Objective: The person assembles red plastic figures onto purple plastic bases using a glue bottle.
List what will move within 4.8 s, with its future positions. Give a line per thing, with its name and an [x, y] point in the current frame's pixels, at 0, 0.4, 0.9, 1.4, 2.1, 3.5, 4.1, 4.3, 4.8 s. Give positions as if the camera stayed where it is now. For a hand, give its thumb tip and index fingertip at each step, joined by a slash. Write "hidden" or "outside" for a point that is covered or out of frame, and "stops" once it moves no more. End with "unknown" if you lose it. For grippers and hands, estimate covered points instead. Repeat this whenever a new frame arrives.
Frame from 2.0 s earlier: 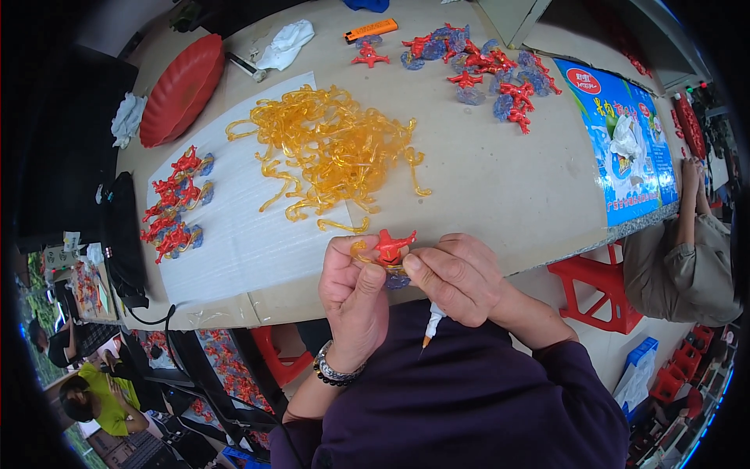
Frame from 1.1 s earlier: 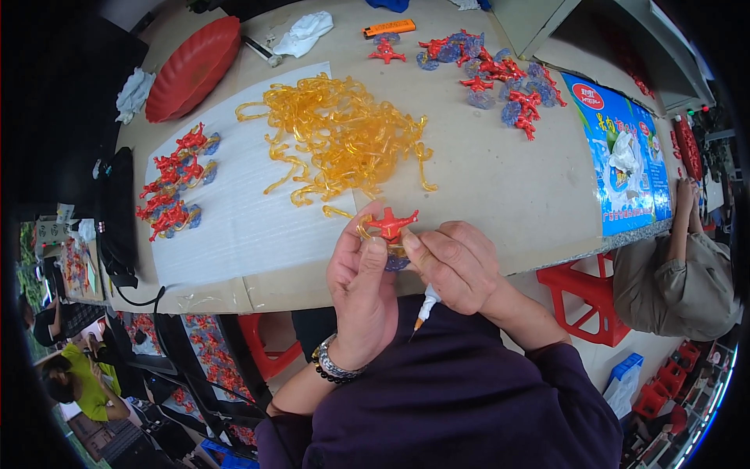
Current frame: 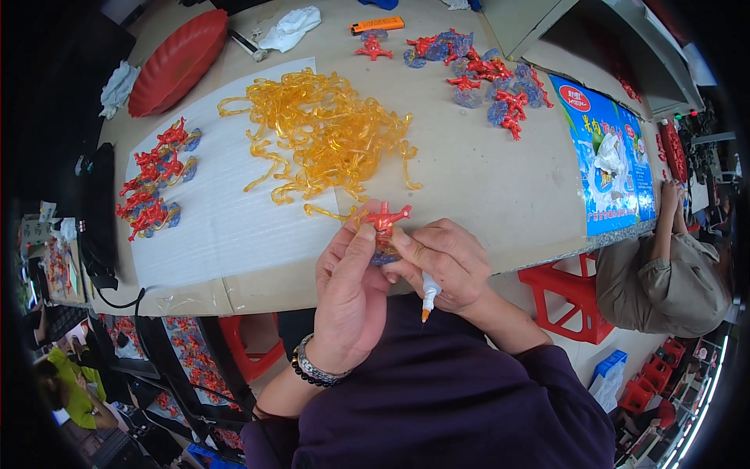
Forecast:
white glue bottle with orange nozzle: [430, 287] [479, 233] [474, 231] [454, 252] [429, 244] [465, 238] [435, 232] [431, 232] [441, 228]
red figure on purple base with yellow ribbon: [383, 225] [359, 219] [369, 218] [372, 220] [375, 220] [372, 222] [377, 220] stops
left hand: [363, 225]/[376, 200] [359, 234]/[334, 210] [359, 231]/[358, 218] [361, 239]/[370, 220] [364, 243]/[373, 221] [365, 243]/[365, 222] [368, 244]/[369, 220] stops
right hand: [386, 268]/[398, 238] [456, 240]/[473, 199] [468, 236]/[481, 217] [450, 267]/[460, 249] [440, 259]/[443, 249] [463, 240]/[476, 218] [457, 246]/[457, 231] [453, 248]/[453, 232] [464, 247]/[462, 230]

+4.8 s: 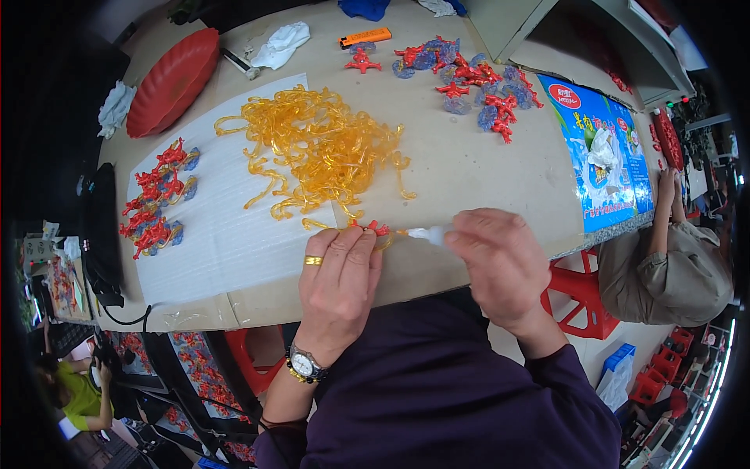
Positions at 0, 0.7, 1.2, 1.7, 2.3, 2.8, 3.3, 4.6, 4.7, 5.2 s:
white glue bottle with orange nozzle: [436, 236] [453, 245] [469, 258] [469, 276] [483, 295] [488, 318] [486, 320] [469, 256] [467, 255] [447, 232]
red figure on purple base with yellow ribbon: [376, 230] [404, 239] [418, 251] [420, 257] [427, 267] [435, 282] [435, 281] [418, 251] [417, 250] [398, 234]
left hand: [367, 253]/[368, 232] [385, 254]/[385, 234] [407, 273]/[387, 248] [397, 263]/[392, 256] [403, 272]/[407, 260] [417, 290]/[419, 282] [420, 292]/[421, 283] [392, 260]/[386, 242] [392, 260]/[388, 243] [395, 255]/[387, 218]
right hand: [459, 252]/[456, 237] [396, 281]/[404, 225] [411, 270]/[422, 237] [409, 265]/[425, 245] [427, 274]/[436, 262] [441, 290]/[439, 283] [438, 292]/[440, 285] [412, 270]/[421, 238] [413, 267]/[420, 238] [403, 252]/[397, 220]

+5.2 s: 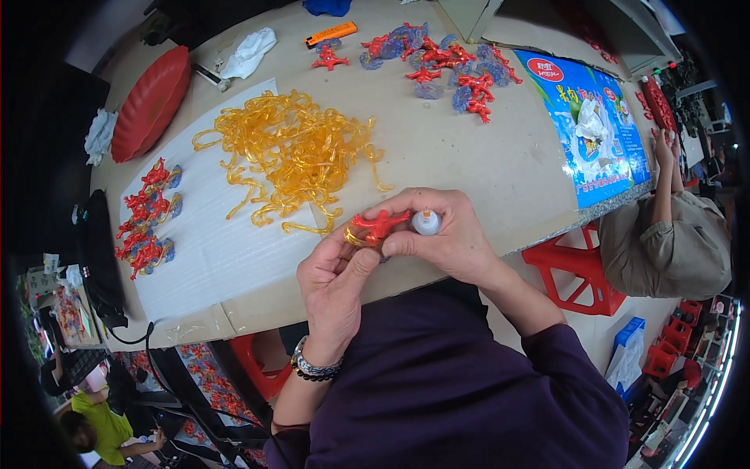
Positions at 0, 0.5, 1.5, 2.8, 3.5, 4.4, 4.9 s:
white glue bottle with orange nozzle: [427, 222] [450, 229] [414, 270] [417, 276] [428, 232] [436, 248] [439, 261]
red figure on purple base with yellow ribbon: [376, 229] [360, 233] [365, 226] [368, 226] [358, 229] [366, 237] [365, 246]
left hand: [375, 251]/[365, 214] [342, 251]/[358, 223] [347, 236]/[365, 227] [356, 235]/[369, 226] [349, 237]/[355, 229] [355, 257]/[360, 233] [358, 263]/[359, 236]
right hand: [383, 246]/[373, 215] [406, 240]/[398, 219] [372, 264]/[366, 230] [377, 269]/[371, 239] [385, 247]/[393, 241] [396, 248]/[401, 241] [393, 256]/[400, 245]

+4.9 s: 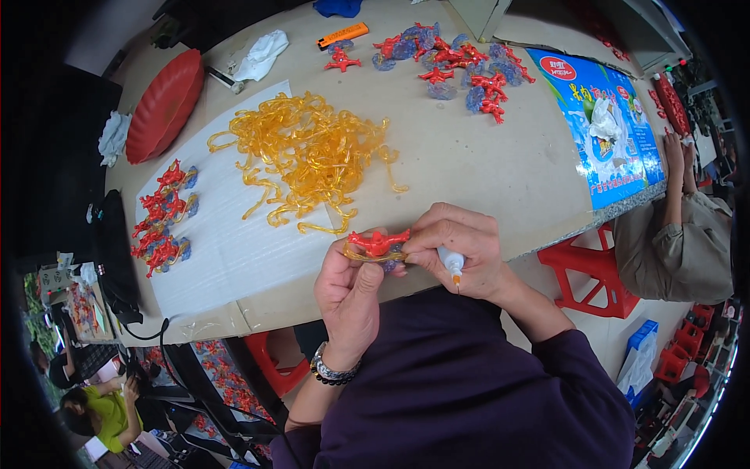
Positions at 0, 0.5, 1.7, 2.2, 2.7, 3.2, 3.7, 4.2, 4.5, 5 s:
white glue bottle with orange nozzle: [452, 261] [450, 277] [511, 135] [346, 48] [375, 39] [407, 69] [451, 56] [511, 76] [458, 202] [336, 276]
red figure on purple base with yellow ribbon: [379, 246] [372, 255] [192, 220] [190, 234] hidden hidden hidden [187, 236] stops
red figure on purple base: [341, 59] [341, 59] [341, 59] [336, 61] [380, 63] [401, 111] stops
bunch of red figures on purple bases: [459, 62] [459, 62] [459, 62] [459, 62] [459, 62] [481, 115] [474, 119] [489, 106] stops
yellow plastic ribbon piece: [321, 229] [321, 229] [321, 229] [321, 229] [321, 229] [321, 229] [321, 229] [321, 229] [319, 244] [315, 241]
left hand: [372, 263]/[373, 237] [363, 267]/[371, 242] [192, 229]/[194, 223] [191, 242]/[183, 238] [179, 267]/[166, 262] [346, 225]/[293, 178] [329, 244]/[301, 202] [316, 255]/[284, 231] [316, 251]/[303, 247] [283, 243]/[276, 244]
right hand: [407, 257]/[413, 246] [407, 266]/[410, 258] [478, 127]/[479, 118] [359, 64]/[329, 51] [397, 67]/[373, 61] [426, 103]/[399, 94] [459, 76]/[446, 60] [476, 75]/[461, 56] [422, 206]/[415, 193] [353, 256]/[348, 246]

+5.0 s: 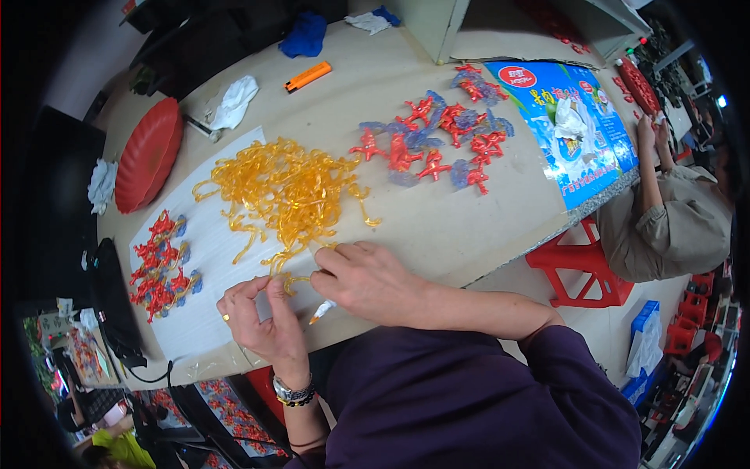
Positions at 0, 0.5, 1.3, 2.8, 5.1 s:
white glue bottle with orange nozzle: [325, 308] [429, 218] [426, 288] [412, 260] [399, 269]
red figure on purple base: [398, 149] [398, 149] [365, 231] [323, 279] [334, 271]
yellow plastic ribbon piece: [300, 279] [393, 233] hidden [391, 235] [391, 235]
yellow plastic ribbon piece: [282, 279] [277, 267] [378, 239] [333, 274] [346, 277]
left hand: [273, 282]/[266, 284] [284, 275]/[266, 273] [350, 263]/[367, 228] [326, 285]/[319, 256] [316, 282]/[332, 261]
right hand: [339, 288]/[333, 279] [420, 213]/[418, 197] [393, 260]/[402, 243] [420, 268]/[417, 251] [414, 274]/[414, 263]

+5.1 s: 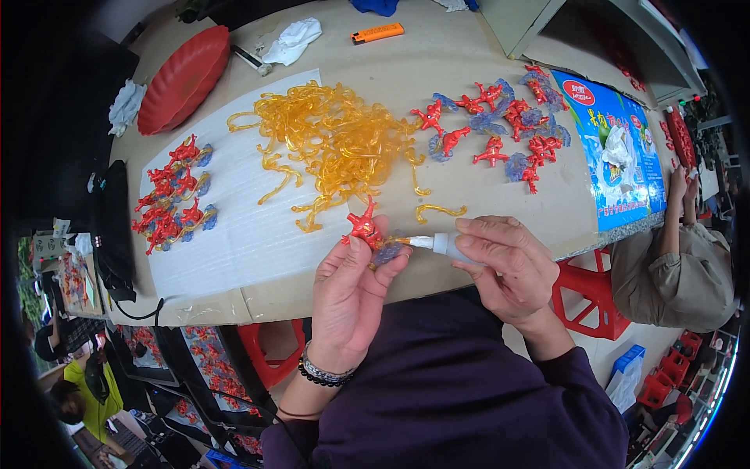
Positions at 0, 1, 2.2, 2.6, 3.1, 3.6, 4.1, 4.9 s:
white glue bottle with orange nozzle: [448, 245] [440, 247] [437, 247] [471, 231] [392, 23] [295, 36] [329, 55] [329, 234]
red figure on purple base: [370, 233] [378, 234] [375, 235] [352, 239] [307, 255] [287, 257] [290, 249] [346, 276]
yellow plastic ribbon piece: [386, 242] [391, 244] [391, 243] [366, 243] [319, 258] [300, 260] [304, 253] hidden
crumpled white cloth: [292, 41] [292, 41] [292, 41] [292, 41] [292, 41] [287, 50] [279, 100] [302, 265]
left hand: [352, 240]/[373, 222] [361, 239]/[382, 224] [368, 246]/[378, 227] [342, 248]/[354, 229] [299, 267]/[305, 248] [278, 272]/[289, 249] [282, 263]/[293, 239] [319, 267]/[324, 236]
right hand: [459, 253]/[468, 241] [463, 257]/[463, 246] [462, 258]/[460, 246] [470, 242]/[475, 205] [376, 42]/[367, 17] [301, 43]/[297, 29] [288, 104]/[307, 87] [325, 262]/[320, 239]

